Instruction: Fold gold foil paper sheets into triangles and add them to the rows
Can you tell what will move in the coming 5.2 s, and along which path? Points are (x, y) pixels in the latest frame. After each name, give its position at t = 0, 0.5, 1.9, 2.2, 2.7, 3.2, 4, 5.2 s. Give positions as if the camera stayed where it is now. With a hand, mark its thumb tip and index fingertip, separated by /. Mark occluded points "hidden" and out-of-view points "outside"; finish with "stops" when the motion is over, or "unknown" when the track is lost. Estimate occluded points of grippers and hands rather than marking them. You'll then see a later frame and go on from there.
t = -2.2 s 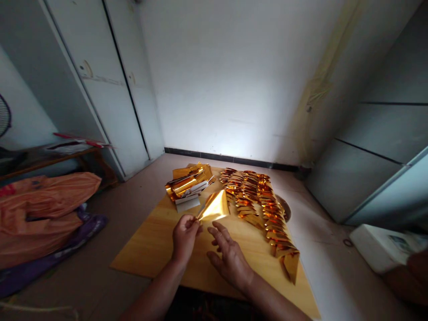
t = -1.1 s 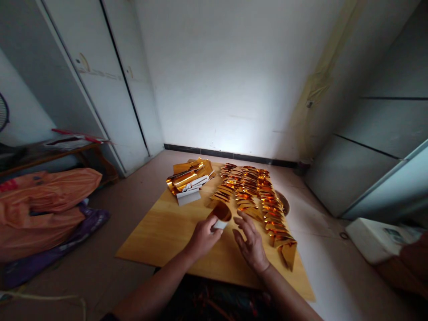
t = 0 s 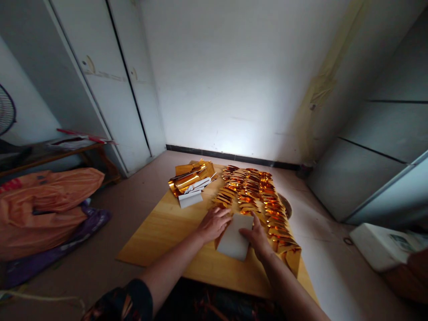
gold foil sheet with white back: (235, 237) (232, 234) (221, 232) (220, 233) (218, 224) stops
left hand: (225, 223)/(234, 219) (220, 215)/(228, 213) (212, 225)/(221, 217) (214, 229)/(220, 229) (206, 225)/(216, 222) (204, 218)/(214, 213) (214, 225)/(214, 224) (213, 228)/(214, 224)
right hand: (241, 229)/(250, 210) (237, 227)/(243, 206) (232, 252)/(231, 240) (236, 252)/(227, 244) (228, 222)/(225, 225) (227, 216)/(227, 218) (228, 214)/(228, 216) (220, 228)/(224, 225)

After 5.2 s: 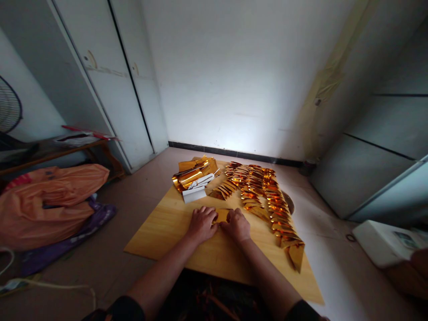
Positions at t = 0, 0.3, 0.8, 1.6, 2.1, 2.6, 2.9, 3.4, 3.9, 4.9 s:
left hand: (216, 223)/(217, 219) (215, 224)/(217, 218) (210, 221)/(218, 217) (216, 213)/(216, 214) (217, 209)/(218, 206) (217, 209)/(218, 208) (218, 209)/(219, 205) (217, 209)/(217, 211) (218, 214)/(217, 212) (212, 212)/(218, 209)
right hand: (223, 223)/(228, 220) (231, 223)/(233, 221) (239, 220)/(234, 217) (230, 215)/(228, 217) (232, 211)/(231, 213) (232, 212)/(231, 213) (232, 212)/(231, 212) (229, 213)/(227, 215) (226, 215)/(228, 214) (235, 216)/(231, 211)

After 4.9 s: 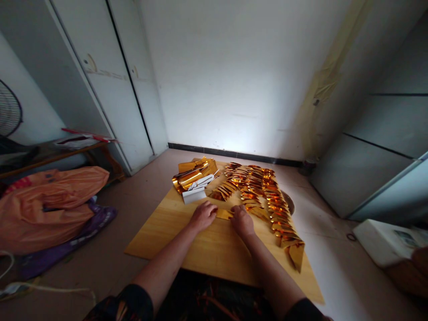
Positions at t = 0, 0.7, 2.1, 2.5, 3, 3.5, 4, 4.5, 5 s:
left hand: (212, 213)/(218, 210) (212, 216)/(213, 218) (214, 214)/(211, 218) (213, 214)/(212, 218) (213, 215)/(212, 216) (214, 215)/(217, 216) stops

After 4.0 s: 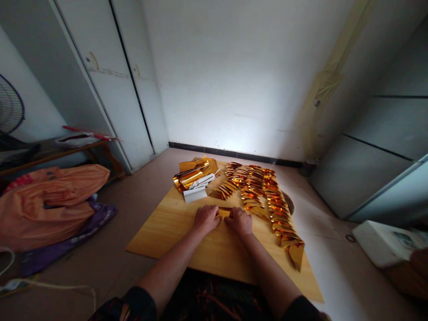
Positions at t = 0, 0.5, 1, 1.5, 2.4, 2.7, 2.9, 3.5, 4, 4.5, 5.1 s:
gold foil sheet with white back: (224, 213) (224, 214) (224, 214) (224, 213) (224, 215) (224, 215) (223, 215) (223, 218) (223, 222) stops
left hand: (219, 216)/(216, 215) (211, 215)/(216, 216) (212, 217)/(216, 216) (215, 220)/(215, 220) (213, 222)/(217, 205) (214, 222)/(218, 210) (213, 223)/(217, 216) (210, 226)/(217, 223) (209, 231)/(218, 224) (216, 222)/(215, 225) (217, 222)/(216, 224)
right hand: (228, 217)/(231, 217) (235, 218)/(231, 218) (235, 216)/(232, 215) (236, 217)/(232, 218) (231, 221)/(233, 212) (233, 220)/(232, 214) (233, 223)/(228, 216) (231, 230)/(229, 227) (237, 232)/(230, 230) (232, 220)/(229, 214) (231, 218)/(226, 204)

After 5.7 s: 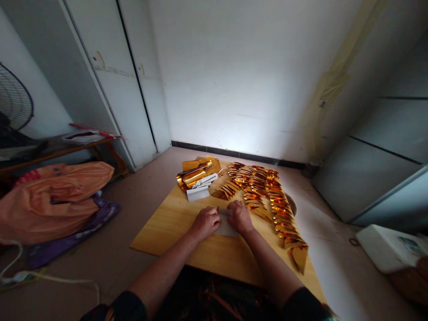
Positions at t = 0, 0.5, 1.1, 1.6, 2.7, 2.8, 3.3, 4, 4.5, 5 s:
left hand: (219, 222)/(219, 225) (218, 222)/(218, 224) (220, 223)/(223, 224) (220, 227)/(223, 226) (223, 234)/(225, 224) (223, 232)/(225, 223) (225, 232)/(225, 221) (224, 229)/(226, 222) stops
right hand: (232, 215)/(228, 211) (226, 223)/(225, 224) (229, 226)/(228, 227) (235, 235)/(232, 227) (238, 235)/(236, 223) (236, 235)/(234, 222) (233, 229)/(233, 228) (235, 229)/(231, 227) (234, 222)/(233, 225) (232, 221)/(234, 224)

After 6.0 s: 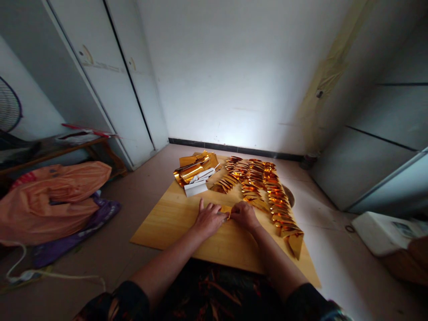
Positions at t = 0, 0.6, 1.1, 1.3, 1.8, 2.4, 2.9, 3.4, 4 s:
right hand: (233, 213)/(233, 214) (236, 213)/(232, 214) (234, 215)/(233, 213) (234, 215)/(233, 213) (230, 218)/(230, 214) (226, 221)/(224, 222) (227, 218)/(225, 219) stops

